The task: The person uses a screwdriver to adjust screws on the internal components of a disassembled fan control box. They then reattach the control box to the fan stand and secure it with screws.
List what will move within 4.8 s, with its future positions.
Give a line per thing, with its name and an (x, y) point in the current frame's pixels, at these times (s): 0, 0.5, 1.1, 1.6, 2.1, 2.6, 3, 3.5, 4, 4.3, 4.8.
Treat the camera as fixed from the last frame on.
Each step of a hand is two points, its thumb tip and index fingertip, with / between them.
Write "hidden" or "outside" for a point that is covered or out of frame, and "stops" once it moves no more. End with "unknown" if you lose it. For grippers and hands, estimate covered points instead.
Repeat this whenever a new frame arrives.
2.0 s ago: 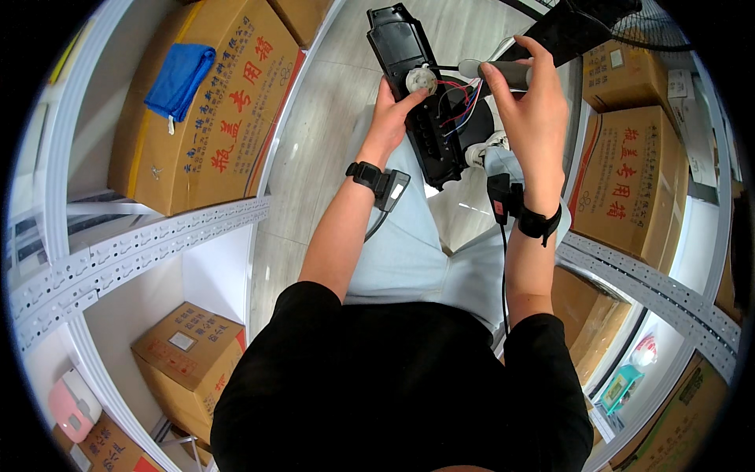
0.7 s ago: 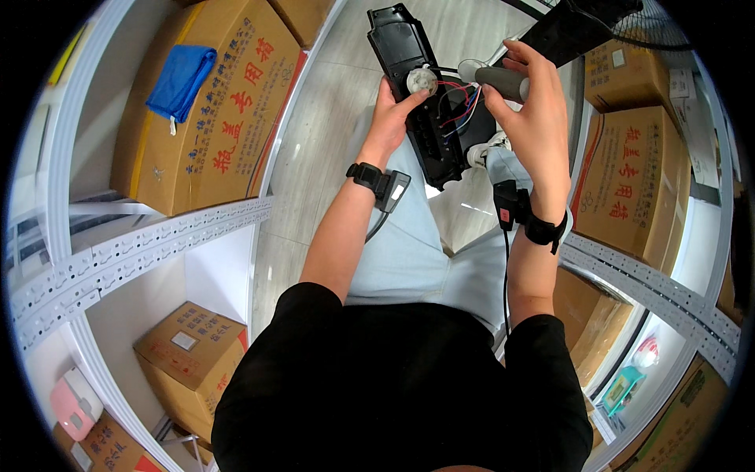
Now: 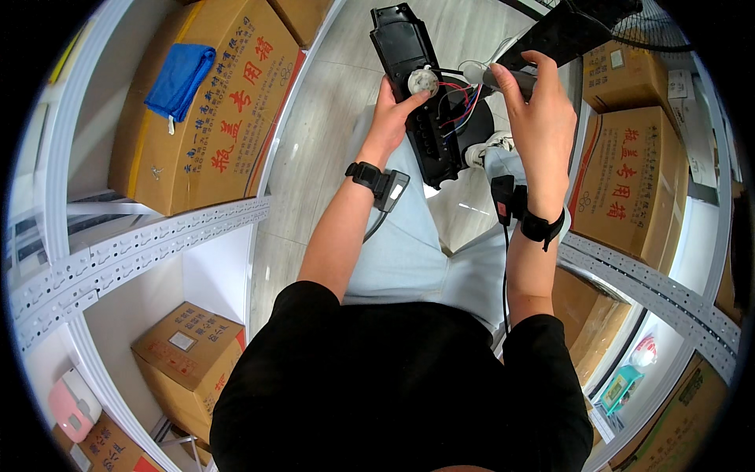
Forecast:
gray-handled screwdriver: (490, 79) (491, 79) (489, 76) (489, 75) (494, 75) (505, 88) (521, 108) (542, 107) (472, 101) (478, 109) (470, 102)
black control box panel with timer and switches: (418, 97) (417, 96) (417, 95) (418, 95) (420, 95) (423, 94) (420, 90) (411, 88) (400, 86) (404, 77) (438, 51)
left hand: (429, 93)/(412, 68) (428, 92)/(411, 68) (429, 92)/(412, 68) (429, 92)/(413, 68) (433, 93)/(415, 66) (437, 97)/(418, 67) (434, 96)/(415, 65) (415, 88)/(409, 66) (402, 91)/(398, 68) (404, 79)/(396, 59) (437, 50)/(431, 35)
right hand: (498, 77)/(525, 53) (503, 82)/(527, 59) (494, 79)/(520, 56) (492, 77)/(521, 55) (497, 79)/(523, 66) (514, 96)/(535, 86) (532, 119)/(553, 110) (525, 100)/(531, 97) (474, 70)/(463, 66) (471, 83)/(463, 77) (458, 94)/(452, 88)

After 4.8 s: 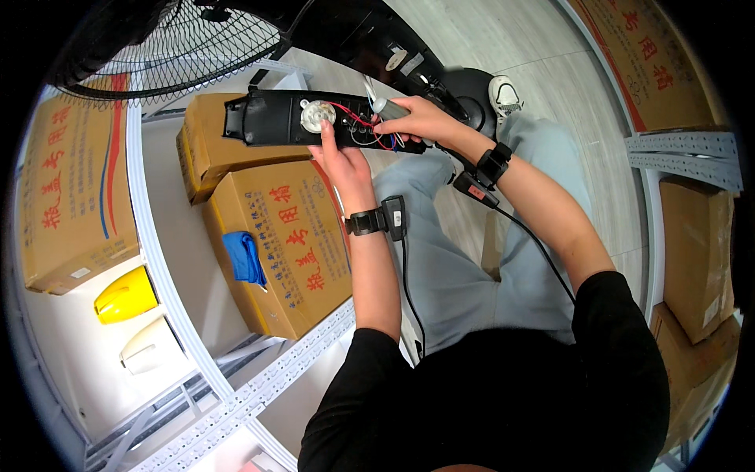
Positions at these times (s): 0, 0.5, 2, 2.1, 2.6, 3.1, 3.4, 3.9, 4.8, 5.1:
gray-handled screwdriver: (399, 117) (423, 112) (462, 74) (463, 74) (471, 83) (475, 47) (450, 2) (444, 31) (477, 41) (478, 43)
black control box panel with timer and switches: (327, 120) (326, 110) (369, 102) (369, 101) (372, 81) (376, 60) (391, 48) (398, 39) (389, 34) (392, 30)
left hand: (322, 124)/(313, 113) (333, 114)/(316, 106) (384, 88)/(365, 81) (385, 88)/(366, 81) (390, 86)/(382, 72) (401, 79)/(388, 60) (409, 77)/(398, 62) (411, 72)/(391, 55) (400, 69)/(375, 50) (400, 70)/(379, 49)
right hand: (376, 129)/(377, 122) (404, 118)/(409, 98) (427, 53)/(425, 54) (427, 54)/(426, 54) (433, 56)/(434, 62) (448, 28)/(450, 24) outside outside outside/(446, 0) (455, 8)/(443, 8)

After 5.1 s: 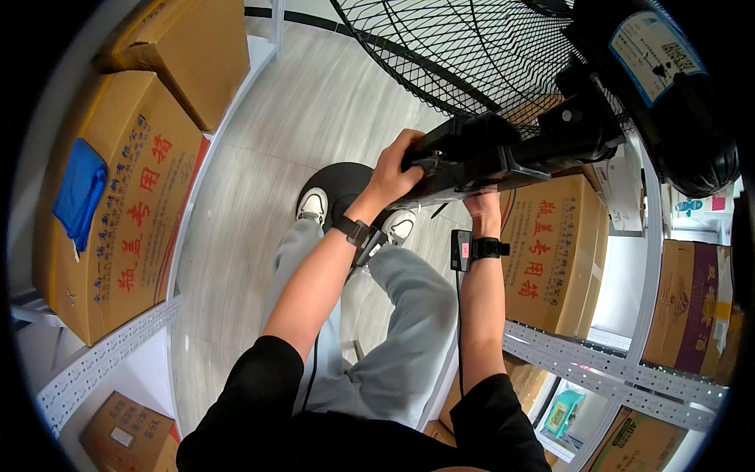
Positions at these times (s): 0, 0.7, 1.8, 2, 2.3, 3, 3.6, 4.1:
gray-handled screwdriver: (462, 195) (465, 194) (461, 195) (462, 196) (466, 195) (477, 195) stops
left hand: (417, 169)/(422, 139) (398, 175)/(386, 164) (403, 179)/(402, 170) (404, 182)/(395, 173) (395, 182)/(392, 175) (393, 186)/(405, 180) (381, 187)/(400, 183) (387, 184)/(396, 179)
right hand: (479, 165)/(470, 154) (489, 165)/(485, 149) (491, 165)/(495, 149) (493, 166)/(496, 149) (496, 167)/(498, 153) (500, 171)/(501, 163) stops

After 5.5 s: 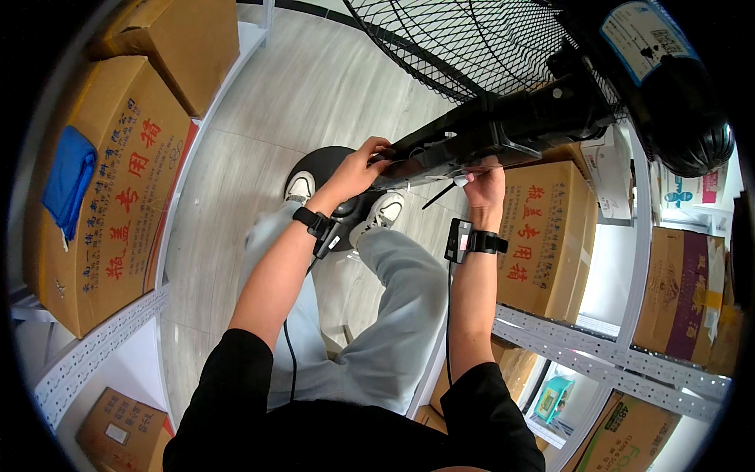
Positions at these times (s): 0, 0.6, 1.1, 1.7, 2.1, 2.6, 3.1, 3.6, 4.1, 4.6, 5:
gray-handled screwdriver: (464, 178) (469, 177) (468, 179) (445, 194) (434, 194) (445, 177) (443, 168) (449, 175) (422, 173) (416, 173) (433, 172)
black control box panel with timer and switches: (436, 131) (438, 134) (439, 133) (434, 134) (410, 125) (415, 110) (407, 98) (391, 96) (402, 100) (402, 98) (395, 99)
left hand: (385, 162)/(388, 144) (393, 162)/(398, 147) (395, 160)/(400, 148) (392, 161)/(396, 148) (386, 157)/(392, 148) (358, 148)/(365, 135) (350, 147)/(355, 129) (356, 148)/(360, 129) stops
right hand: (485, 150)/(481, 143) (489, 152)/(484, 145) (489, 152)/(486, 151) (468, 160)/(452, 160) (449, 166)/(442, 163) (437, 175)/(434, 159) (436, 173)/(429, 155) (444, 171)/(443, 154) (415, 180)/(409, 169) (409, 180)/(409, 168) (423, 175)/(418, 166)

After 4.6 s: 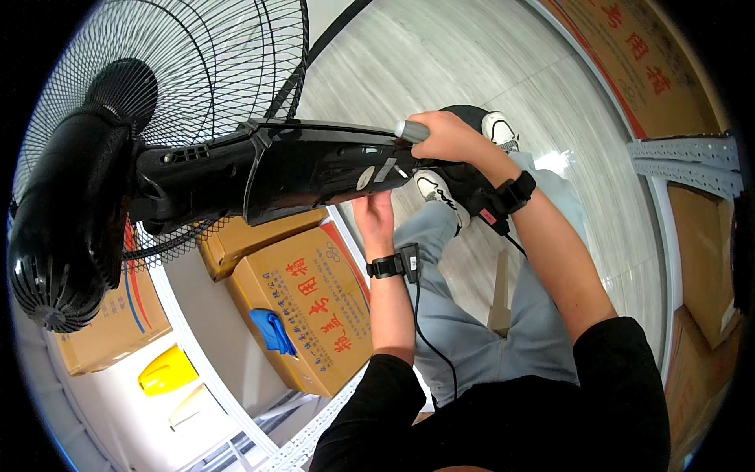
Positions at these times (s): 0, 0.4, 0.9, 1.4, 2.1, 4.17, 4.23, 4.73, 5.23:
gray-handled screwdriver: (420, 135) (430, 115) (423, 127) (420, 134) (429, 141) (438, 137) (435, 139) (449, 147) (461, 143)
black control box panel with timer and switches: (329, 125) (333, 127) (333, 125) (333, 126) (334, 128) (339, 129) (337, 128) (352, 114) (366, 102)
right hand: (418, 150)/(413, 137) (421, 134)/(417, 126) (417, 144)/(413, 132) (418, 151)/(405, 138) (420, 157)/(396, 138) (424, 156)/(399, 138) (423, 157)/(399, 137) (410, 139)/(410, 128) (429, 112)/(436, 117)

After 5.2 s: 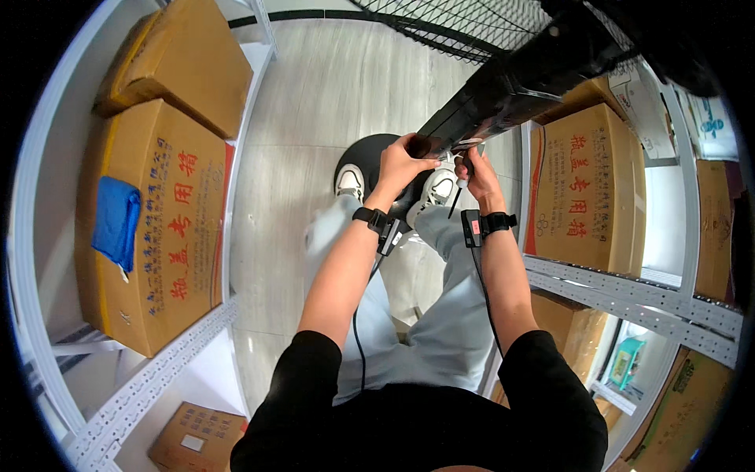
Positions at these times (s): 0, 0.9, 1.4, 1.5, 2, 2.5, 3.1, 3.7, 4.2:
gray-handled screwdriver: (464, 177) (485, 168) (495, 158) (493, 161) (481, 204) (478, 189) (484, 193) stops
left hand: (436, 163)/(422, 142) (451, 154)/(432, 119) (451, 154)/(432, 119) (451, 154)/(430, 116) (432, 149)/(410, 105) (224, 150)/(218, 149) (130, 284)/(120, 290) stops
right hand: (470, 144)/(461, 149) (508, 143)/(491, 131) (513, 124)/(502, 126) (510, 124)/(500, 125) (501, 174)/(496, 175) (496, 168)/(492, 174) stops

